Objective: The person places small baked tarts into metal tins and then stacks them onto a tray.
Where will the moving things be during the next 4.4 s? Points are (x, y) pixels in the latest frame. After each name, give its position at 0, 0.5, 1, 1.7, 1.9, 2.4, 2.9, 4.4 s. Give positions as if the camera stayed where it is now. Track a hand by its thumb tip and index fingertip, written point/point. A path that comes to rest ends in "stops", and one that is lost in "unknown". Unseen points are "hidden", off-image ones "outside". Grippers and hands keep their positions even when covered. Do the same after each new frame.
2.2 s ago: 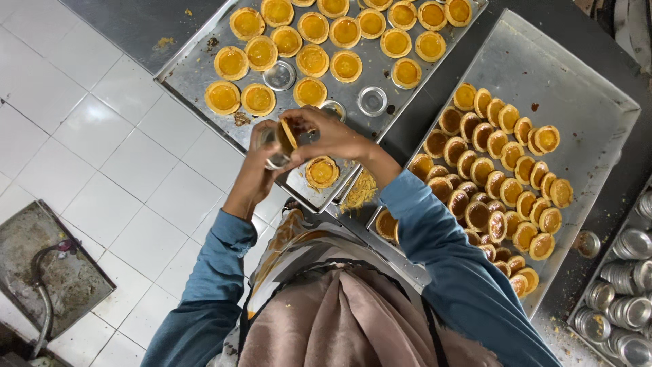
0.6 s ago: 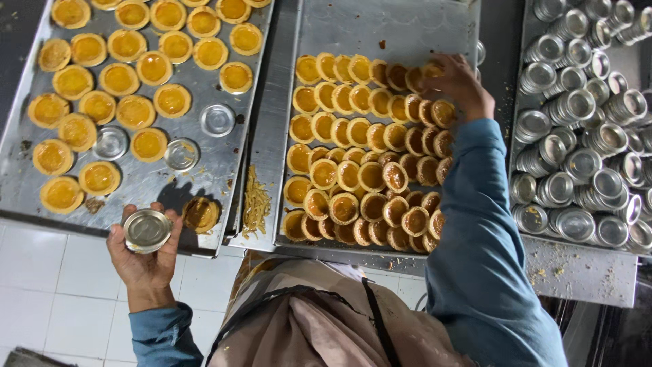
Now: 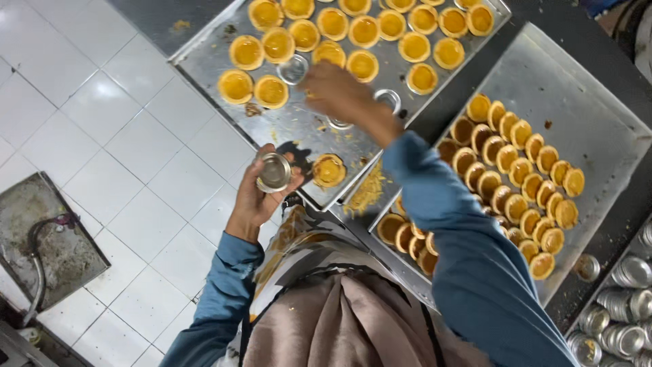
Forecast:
small baked tart in its tin: (271, 92) (273, 111) (286, 133) (298, 127) (302, 128) (302, 123) (303, 115) (297, 122)
stack of metal tart tins: (273, 172) (249, 158) (273, 142) (293, 143) (305, 145) (307, 142) (291, 126) (284, 125)
left hand: (264, 167)/(274, 156) (242, 149)/(247, 140) (270, 131)/(276, 119) (281, 121)/(288, 111) (291, 131)/(296, 119) (298, 133)/(296, 109) (295, 111)/(291, 93) (294, 129)/(290, 106)
right hand: (303, 106)/(291, 90) (273, 141)/(268, 106) (281, 164)/(284, 120) (297, 156)/(299, 110) (300, 151)/(299, 115) (302, 143)/(298, 112) (298, 143)/(298, 94) (297, 143)/(285, 105)

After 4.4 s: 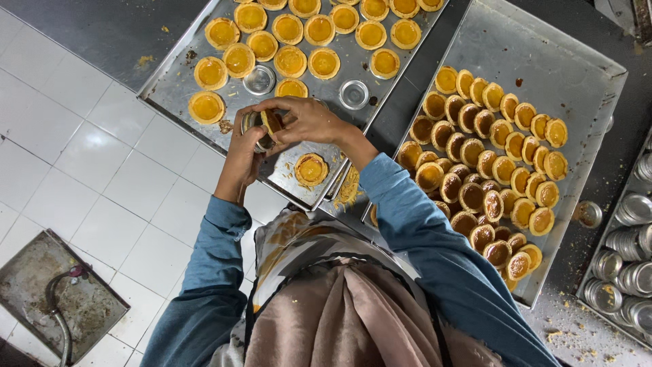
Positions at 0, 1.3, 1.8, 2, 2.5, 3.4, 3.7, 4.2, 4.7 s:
small baked tart in its tin: (271, 125) (348, 124) (273, 122) (281, 123) (294, 127) (265, 131) (238, 115) (266, 133) (255, 130)
stack of metal tart tins: (257, 131) (339, 122) (269, 139) (294, 145) (303, 145) (287, 183) (314, 196) stops
small knife with wooden handle: hidden hidden hidden hidden hidden (591, 217) (507, 203) (332, 174) (293, 169)
left hand: (269, 133)/(261, 112) (347, 134)/(344, 104) (264, 120)/(269, 112) (270, 131)/(269, 109) (277, 132)/(283, 113) (259, 138)/(252, 116) (235, 125)/(220, 100) (238, 122)/(258, 118) (230, 119)/(240, 117)
right hand: (273, 145)/(254, 111) (349, 123)/(348, 101) (266, 148)/(253, 113) (271, 140)/(260, 112) (285, 145)/(278, 108) (577, 199)/(582, 202) (602, 209)/(643, 206) (341, 201)/(331, 181) (312, 189)/(301, 171)

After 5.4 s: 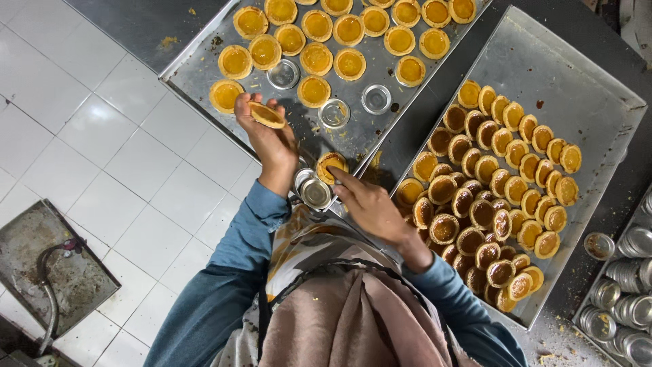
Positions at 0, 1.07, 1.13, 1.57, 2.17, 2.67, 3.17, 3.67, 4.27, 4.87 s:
small baked tart in its tin: (266, 114) (221, 145) (221, 141) (248, 131) (287, 117) (266, 126) (252, 128) (248, 133) (235, 141) (231, 149)
small knife with wooden handle: (328, 170) hidden hidden hidden hidden (309, 147) (307, 145) (294, 157) (282, 164) (278, 171)
left hand: (238, 106)/(248, 102) (218, 144)/(211, 131) (216, 145)/(203, 130) unknown
right hand: (337, 195)/(328, 177) (303, 189)/(285, 175) (298, 186)/(279, 170) (298, 170)/(293, 159) (301, 175)/(292, 149) (325, 169)/(312, 153) (329, 165)/(309, 150) (318, 174)/(298, 161) (307, 184)/(287, 169) (305, 187)/(287, 172)

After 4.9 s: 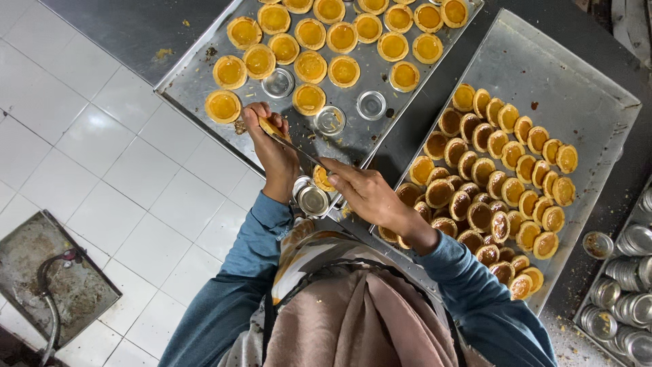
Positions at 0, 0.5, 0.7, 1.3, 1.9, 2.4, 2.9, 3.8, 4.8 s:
small baked tart in its tin: (272, 129) (276, 136) (276, 134) (302, 146) stops
small baked tart: (309, 99) (309, 99) (309, 99) (309, 99) (309, 99) (309, 99) (309, 99) (295, 129) (566, 149)
stack of metal tart tins: hidden hidden hidden hidden hidden hidden hidden (284, 135) (257, 155)
small knife with wooden handle: (315, 161) (313, 164) (310, 162) (468, 216) (584, 256) stops
left hand: (245, 114)/(261, 120) (254, 120)/(269, 129) (252, 119)/(270, 126) (268, 127)/(266, 112) (263, 139)/(269, 130) (240, 171)/(247, 161) (237, 168)/(246, 159) (286, 140)/(285, 114) (241, 138)/(254, 137)
right hand: (335, 183)/(321, 165) (331, 187)/(317, 169) (324, 182)/(313, 163) (551, 164)/(551, 144) (498, 136)/(496, 147) (307, 112)/(310, 107) (326, 122)/(330, 108) (295, 162)/(293, 115) (561, 134)/(574, 111)

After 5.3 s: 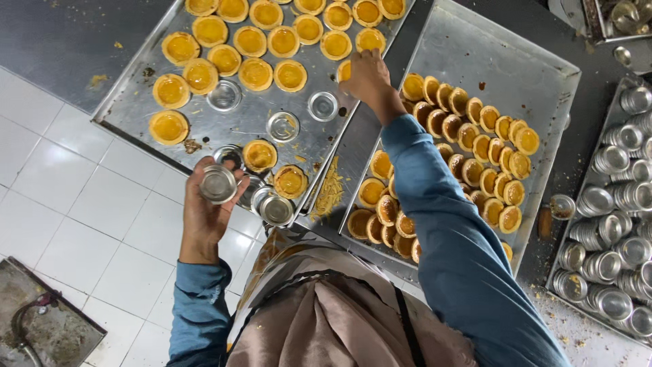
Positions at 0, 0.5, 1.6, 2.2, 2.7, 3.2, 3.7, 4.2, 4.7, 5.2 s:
small baked tart: (347, 72) (286, 153) (532, 137) (482, 138) (397, 135) (411, 152) (411, 152) (411, 152) (411, 152) hidden
small baked tart: (168, 127) (168, 127) (168, 127) (168, 127) (168, 127) (168, 130) (189, 144) (233, 141) (255, 131) (423, 152)
stack of metal tart tins: (217, 185) (272, 165) (255, 183) (253, 188) (231, 185) (153, 211) (176, 166) (215, 148) (237, 146) (203, 150)
left hand: (204, 174)/(213, 167) (283, 170)/(280, 140) (238, 171)/(247, 162) (237, 179)/(241, 170) (215, 180)/(221, 169) (139, 201)/(151, 192) (162, 155)/(174, 147) (218, 142)/(210, 124) (234, 134)/(238, 122) (183, 138)/(199, 131)
right hand: (331, 90)/(351, 59) (288, 181)/(277, 137) (517, 148)/(540, 123) (474, 156)/(482, 141) (371, 142)/(383, 109) (178, 149)/(140, 121) (189, 179)/(166, 135) (219, 172)/(222, 122) (251, 152)/(253, 114) (406, 163)/(424, 134)

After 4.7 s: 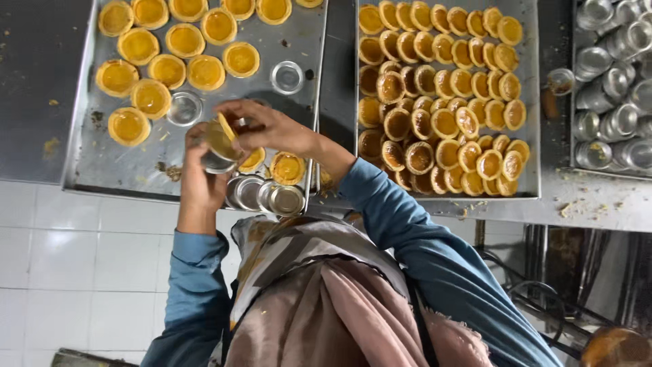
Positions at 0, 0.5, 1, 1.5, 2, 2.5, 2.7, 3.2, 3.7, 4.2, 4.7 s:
small baked tart: (226, 129) (401, 80) (395, 87) (395, 87) (395, 87) (395, 87) (395, 87) (395, 87) hidden hidden hidden
small baked tart: (129, 125) (129, 125) (126, 131) (132, 163) (174, 145) (411, 77) (409, 81) (418, 80) (379, 44) (398, 100) (398, 100)
stack of metal tart tins: (216, 154) (185, 172) (137, 212) (143, 189) (178, 169) (164, 166) (167, 164) (156, 171) (141, 186) (146, 205) (144, 191)
left hand: (207, 144)/(205, 130) (159, 168)/(172, 155) (115, 206)/(128, 195) (118, 185)/(125, 178) (162, 153)/(155, 137) (137, 162)/(147, 152) (141, 161)/(149, 151) (129, 167)/(137, 158) (117, 184)/(121, 172) (124, 201)/(132, 195) (125, 184)/(132, 178)
right hand: (232, 152)/(215, 112) (389, 98)/(395, 61) (140, 149)/(92, 119) (139, 194)/(123, 155) (170, 169)/(170, 134) (401, 99)/(411, 66) (399, 107)/(405, 64) (405, 105)/(414, 66) (368, 69)/(372, 35) (157, 129)/(115, 99) (150, 137)/(117, 97)

